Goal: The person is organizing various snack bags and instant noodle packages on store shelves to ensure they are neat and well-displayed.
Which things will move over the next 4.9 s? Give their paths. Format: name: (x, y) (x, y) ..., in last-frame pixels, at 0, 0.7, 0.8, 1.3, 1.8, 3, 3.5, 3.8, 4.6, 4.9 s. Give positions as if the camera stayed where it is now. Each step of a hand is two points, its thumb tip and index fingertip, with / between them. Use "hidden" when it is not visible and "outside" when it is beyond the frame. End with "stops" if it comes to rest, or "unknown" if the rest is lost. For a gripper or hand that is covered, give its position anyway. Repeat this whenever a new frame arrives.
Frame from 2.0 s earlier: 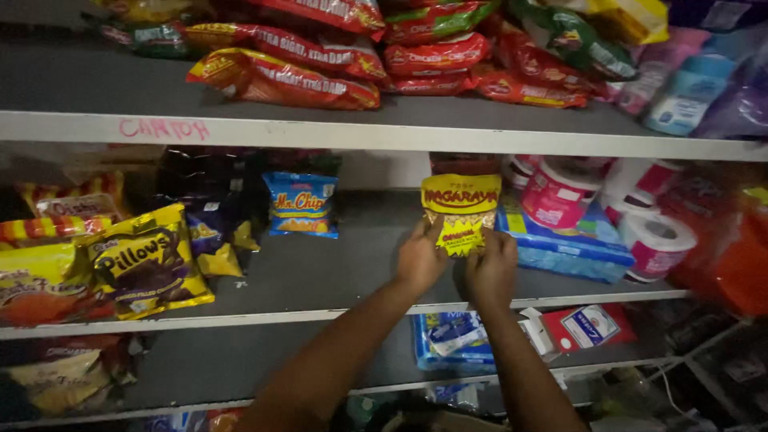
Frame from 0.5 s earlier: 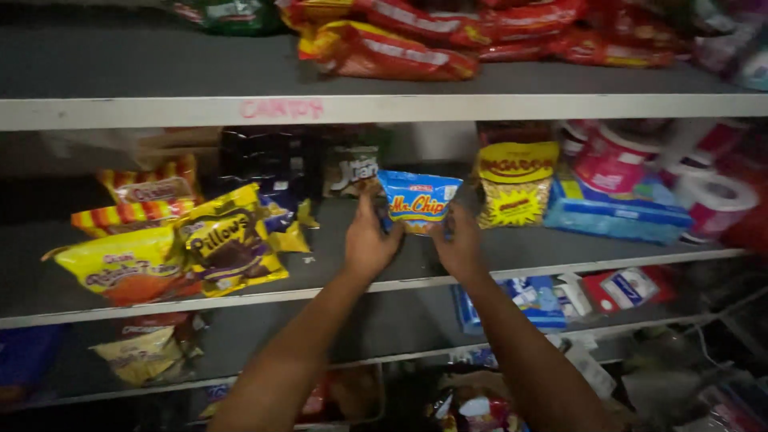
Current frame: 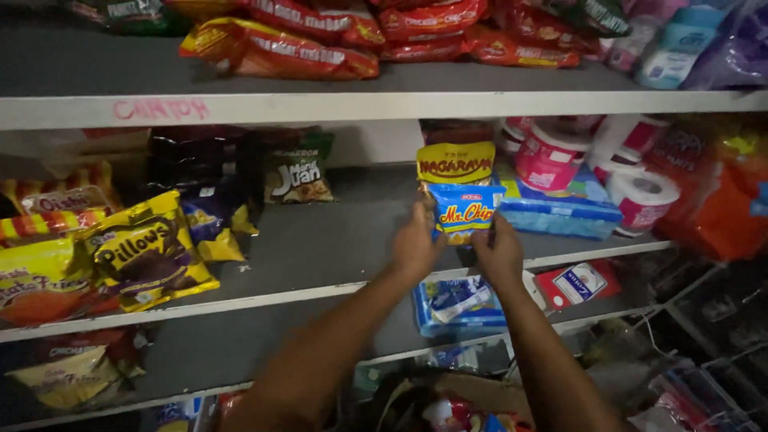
blue Mr. Chips bag: (464, 212) (469, 216) (467, 221) (476, 223) stops
green Mang Juan chicharron bag: (298, 168) (298, 168) (298, 168) (293, 173) (311, 171) (383, 173) (369, 155) stops
yellow and brown Pillows bag: (144, 253) (144, 253) (144, 253) (144, 253) (144, 253) (144, 253) (144, 253) (142, 257) (275, 242) (362, 211)
left hand: (445, 235)/(422, 202) (414, 238)/(391, 205) (364, 226)/(348, 199) (299, 192)/(252, 179) (312, 191)/(299, 189) (361, 193)/(350, 180) (223, 300)/(215, 275) (88, 339)/(41, 306) (241, 299)/(237, 260) (337, 242)/(350, 214)
right hand: (476, 229)/(488, 210) (489, 232)/(512, 215) (477, 234)/(489, 219) (339, 244)/(321, 202) (339, 236)/(335, 197) (368, 212)/(374, 180) (252, 244)/(251, 228) (162, 276)/(191, 233) (309, 261)/(321, 244) (384, 231)/(387, 214)

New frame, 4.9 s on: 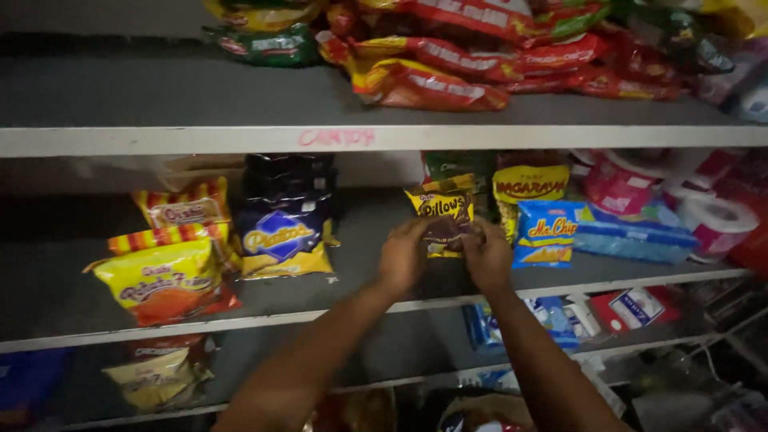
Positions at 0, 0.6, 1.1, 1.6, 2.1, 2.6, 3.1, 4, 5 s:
yellow and brown Pillows bag: (444, 216) (464, 196) (463, 179) stops
yellow Oishi Potato Fries bag: (164, 283) (164, 283) (164, 283) (161, 267) (284, 259) (461, 213) (477, 210) (461, 216) (461, 216)
striped Oishi Prawn Crackers bag: (166, 238) (166, 238) (166, 238) (166, 238) (166, 238) (166, 238) (166, 238) (167, 272) (384, 259)
left hand: (422, 244)/(437, 217) (449, 221)/(456, 201) (358, 279)/(365, 268) (156, 301)/(95, 276) (267, 292)/(239, 280) (442, 233)/(440, 216) (455, 226)/(450, 212) (144, 322)/(101, 304) (350, 255)/(347, 231)
right hand: (463, 235)/(465, 219) (457, 243)/(455, 218) (387, 257)/(383, 242) (189, 304)/(199, 281) (296, 283)/(312, 275) (476, 236)/(486, 226) (479, 240)/(485, 214) (208, 280)/(223, 241) (421, 249)/(433, 236)

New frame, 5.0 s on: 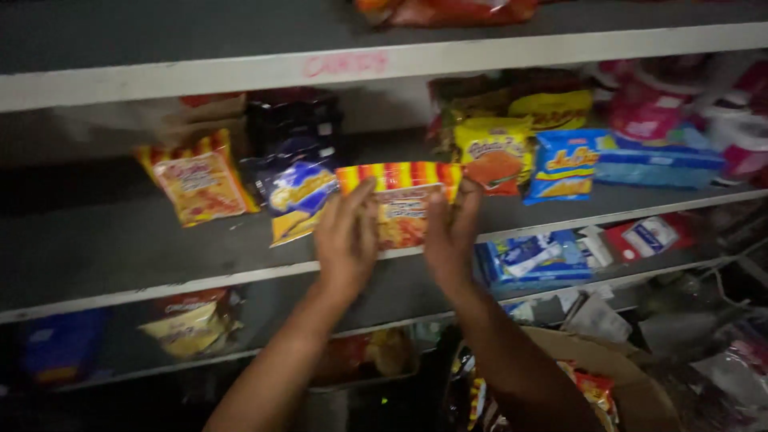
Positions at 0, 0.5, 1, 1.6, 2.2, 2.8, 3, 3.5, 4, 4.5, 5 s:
striped Oishi Prawn Crackers bag: (401, 206) (530, 169) (545, 172) (511, 189) stops
dark blue Piattos bag: (296, 192) (296, 192) (296, 192) (298, 205) (374, 181) (396, 125) (395, 128) (396, 130) (393, 133) hidden hidden
dark blue Piattos bag: (296, 133) (296, 133) (296, 133) (296, 133) (296, 133) (296, 133) (296, 133) (296, 133) (293, 177) (374, 164) (398, 144)
left hand: (366, 205)/(363, 180) (505, 202)/(500, 148) (511, 205)/(515, 162) (267, 231)/(216, 206) (342, 211)/(325, 202) (393, 156)/(370, 150) (374, 150)/(361, 146) (378, 166)/(370, 162) (292, 197)/(251, 167) (353, 188)/(348, 161) (387, 173)/(378, 142)
right hand: (438, 194)/(449, 180) (541, 172)/(562, 154) (548, 174)/(589, 151) (345, 218)/(356, 185) (388, 202)/(402, 181) (391, 159)/(405, 131) (398, 152)/(399, 145) (386, 172)/(387, 161) (316, 198)/(322, 175) (398, 180)/(413, 150) (402, 187)/(406, 150)

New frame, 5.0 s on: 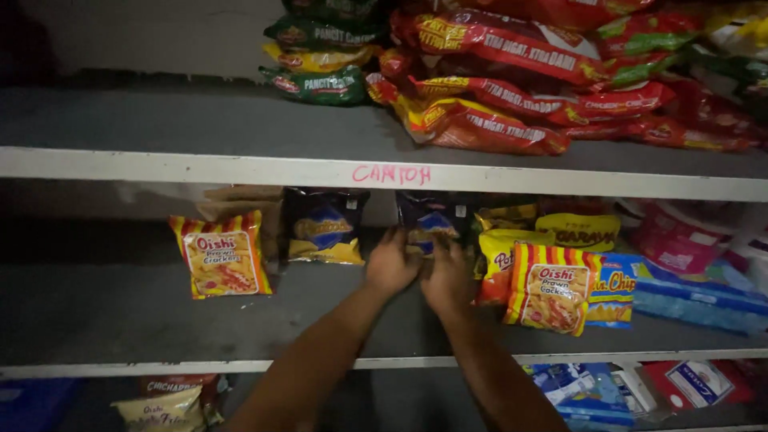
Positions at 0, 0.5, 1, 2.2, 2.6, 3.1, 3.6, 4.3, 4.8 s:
striped Oishi Prawn Crackers bag: (552, 289) (552, 289) (552, 289) (552, 289) (552, 289) (552, 289) (552, 289) (552, 289) (580, 322)
dark blue Piattos bag: (433, 227) (425, 210) stops
dark blue Piattos bag: (325, 227) (315, 225) (314, 253) (440, 228) stops
magenta Magic chips bag: hidden hidden (317, 203) (327, 204) (340, 199) (340, 215) (393, 280) (448, 247) (441, 256)
left hand: (414, 253)/(409, 222) (326, 248)/(292, 225) (322, 264)/(274, 236) (341, 227)/(305, 211) (341, 226)/(327, 232) (335, 243)/(317, 238) (378, 304)/(368, 288) (433, 270)/(413, 246) (549, 333)/(554, 300)
right hand: (428, 269)/(435, 233) (378, 272)/(372, 248) (351, 290)/(349, 251) (374, 291)/(368, 268) (356, 284)/(350, 258) (367, 293)/(362, 270) (422, 297)/(423, 290) (451, 300)/(462, 262) (477, 301)/(494, 290)

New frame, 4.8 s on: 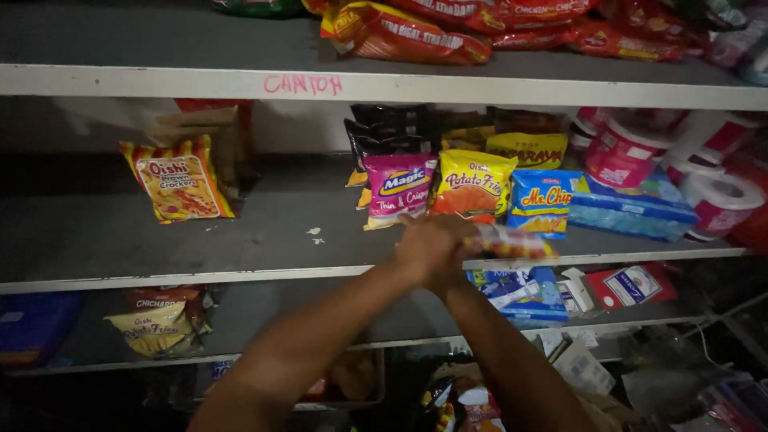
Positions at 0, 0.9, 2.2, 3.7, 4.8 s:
striped Oishi Prawn Crackers bag: (504, 244) (473, 198) (502, 204) stops
striped Oishi Prawn Crackers bag: (178, 181) (178, 181) (292, 203) (438, 217) (438, 217)
beige Oishi Potato Fries bag: (196, 132) (196, 132) (196, 132) (196, 132) (349, 212)
left hand: (478, 255)/(484, 225) (438, 214)/(441, 197) (267, 230)/(255, 209) (328, 212)/(301, 188) (338, 247)/(319, 221)
right hand: (421, 231)/(438, 219) (455, 236)/(470, 217) (308, 237)/(322, 205) (345, 234)/(354, 199) (353, 254)/(365, 226)

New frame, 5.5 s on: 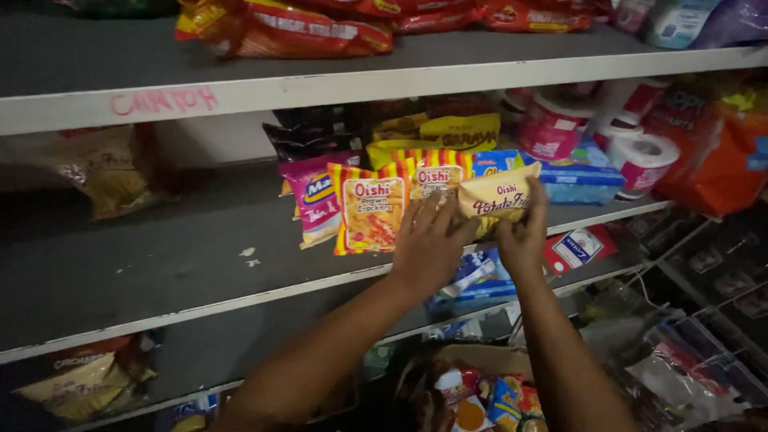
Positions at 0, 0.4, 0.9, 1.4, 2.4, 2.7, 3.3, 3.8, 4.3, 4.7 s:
beige Oishi Potato Fries bag: (498, 200) (497, 199) (497, 200) (491, 222) stops
beige Oishi Potato Fries bag: (102, 172) (102, 172) (102, 172) (102, 172) (122, 186) (158, 193) (145, 204) (271, 206) (466, 144) (487, 134)
left hand: (457, 247)/(476, 219) (461, 244)/(479, 211) (448, 251)/(460, 226) (259, 243)/(239, 214) (139, 214)/(114, 178) (181, 216)/(166, 184) (170, 224)/(129, 192) (269, 255)/(207, 200) (431, 159)/(411, 137) (476, 172)/(467, 150)
right hand: (503, 221)/(532, 177) (513, 219)/(520, 182) (459, 230)/(490, 199) (262, 262)/(262, 226) (187, 245)/(187, 205) (185, 235)/(187, 193) (166, 250)/(168, 193) (319, 253)/(327, 206) (478, 176)/(503, 148) (499, 161)/(516, 143)

